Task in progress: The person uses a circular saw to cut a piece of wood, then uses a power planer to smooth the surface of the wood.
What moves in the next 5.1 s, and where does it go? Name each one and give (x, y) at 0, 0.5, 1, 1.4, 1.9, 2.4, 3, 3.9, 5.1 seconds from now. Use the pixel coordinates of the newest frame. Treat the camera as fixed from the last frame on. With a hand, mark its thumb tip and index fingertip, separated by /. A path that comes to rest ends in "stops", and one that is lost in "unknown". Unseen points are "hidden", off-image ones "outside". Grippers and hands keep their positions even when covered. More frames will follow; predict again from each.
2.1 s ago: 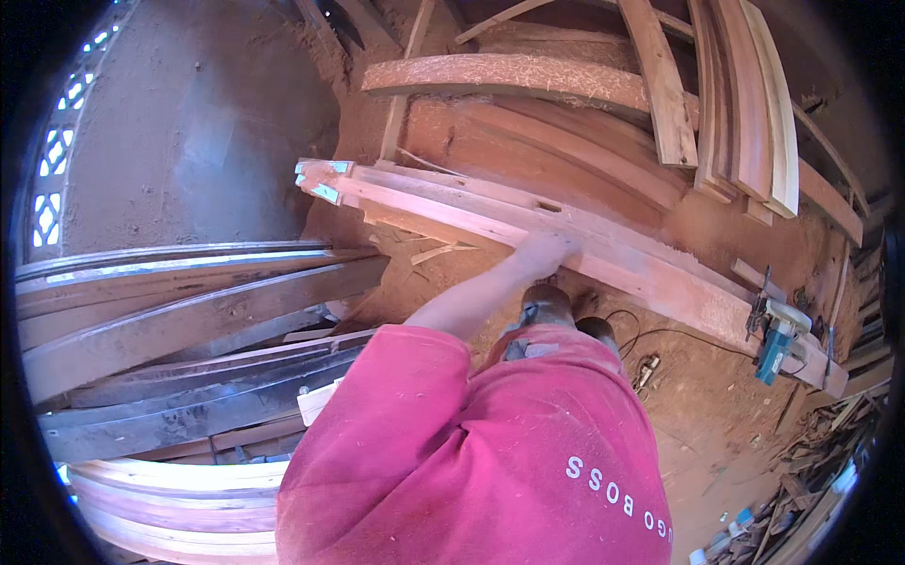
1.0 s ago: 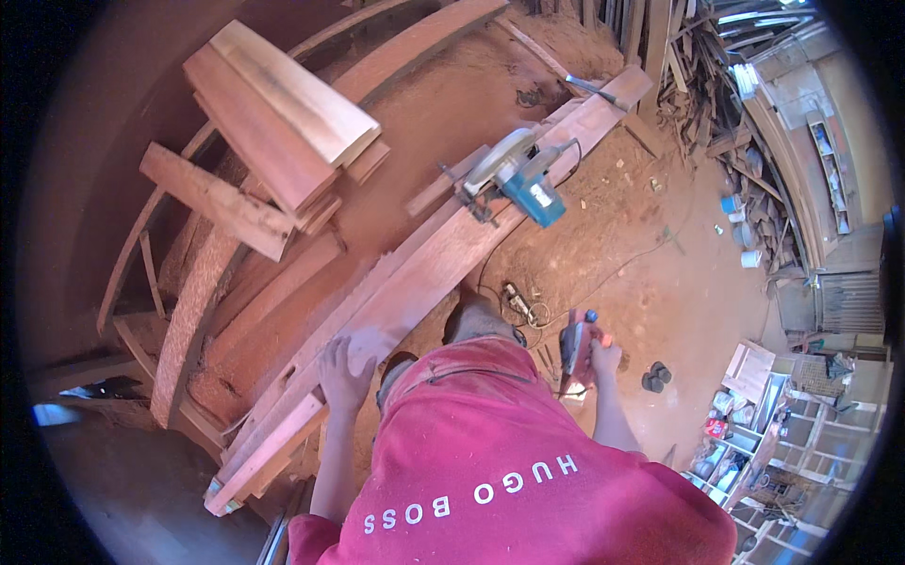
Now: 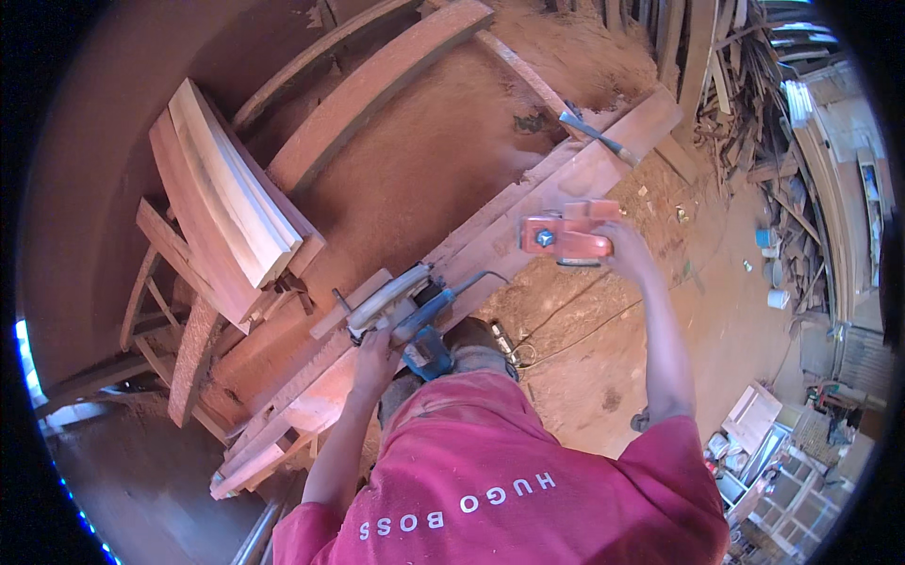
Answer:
blue circular saw: (406, 319) (400, 324) (400, 324) (400, 323) (386, 339) (321, 441) (326, 447) stops
orange power planer: (568, 234) (539, 215) (533, 210) stops
left hand: (404, 346)/(392, 326) (369, 402)/(344, 389) (387, 428)/(371, 426) (397, 455)/(392, 455) (400, 478)/(400, 475) (304, 466)/(322, 458) (289, 454)/(292, 447) stops
right hand: (599, 252)/(595, 235) (572, 202)/(557, 192) (470, 313)/(439, 299) (436, 326)/(412, 314) (415, 358)/(397, 337) (336, 458)/(322, 442) (331, 474)/(319, 467) (341, 476)/(325, 466) (341, 476)/(323, 466)

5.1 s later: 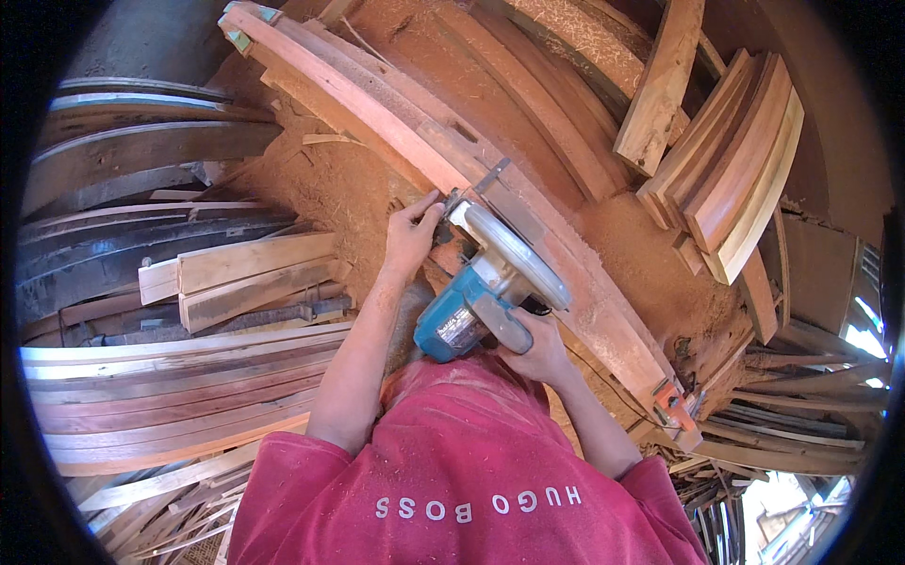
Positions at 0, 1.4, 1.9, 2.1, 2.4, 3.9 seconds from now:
blue circular saw: (488, 282) (473, 269) (462, 259) (457, 256) (452, 252) (417, 225)
left hand: (439, 206)/(437, 195) (424, 195)/(425, 186) (415, 186)/(416, 178) (410, 183)/(412, 176) (403, 180)/(407, 172) (374, 156)/(379, 150)
right hand: (501, 348)/(505, 315) (481, 341)/(486, 305) (472, 331)/(474, 298) (467, 331)/(469, 295) (460, 327)/(461, 287) (426, 299)/(425, 262)

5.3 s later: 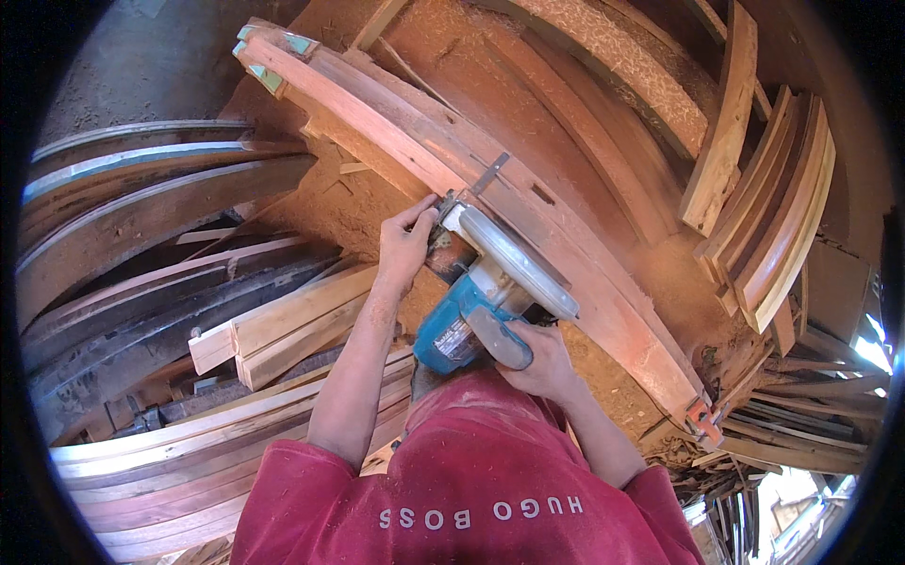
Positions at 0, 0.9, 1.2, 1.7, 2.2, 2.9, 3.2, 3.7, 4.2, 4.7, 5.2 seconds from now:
blue circular saw: (488, 290) (467, 275) (461, 270) (451, 261) (437, 252) (417, 236) (409, 230) (398, 221) (390, 214) (369, 197) (348, 176)
left hand: (432, 212)/(433, 200) (411, 196)/(414, 185) (405, 192)/(408, 181) (394, 185)/(399, 175) (383, 176)/(389, 166) (367, 163)/(373, 153) (362, 158)/(368, 148) (353, 151)/(360, 142) (344, 148)/(352, 138) (330, 134)/(338, 125) (317, 121)/(324, 113)
right hand: (499, 364)/(499, 328) (474, 350)/(477, 315) (470, 345)/(469, 310) (454, 339)/(457, 303) (447, 332)/(444, 294) (422, 315)/(422, 275) (416, 306)/(414, 268) (404, 303)/(402, 260) (393, 303)/(393, 257) (373, 277)/(373, 235) (346, 247)/(345, 207)

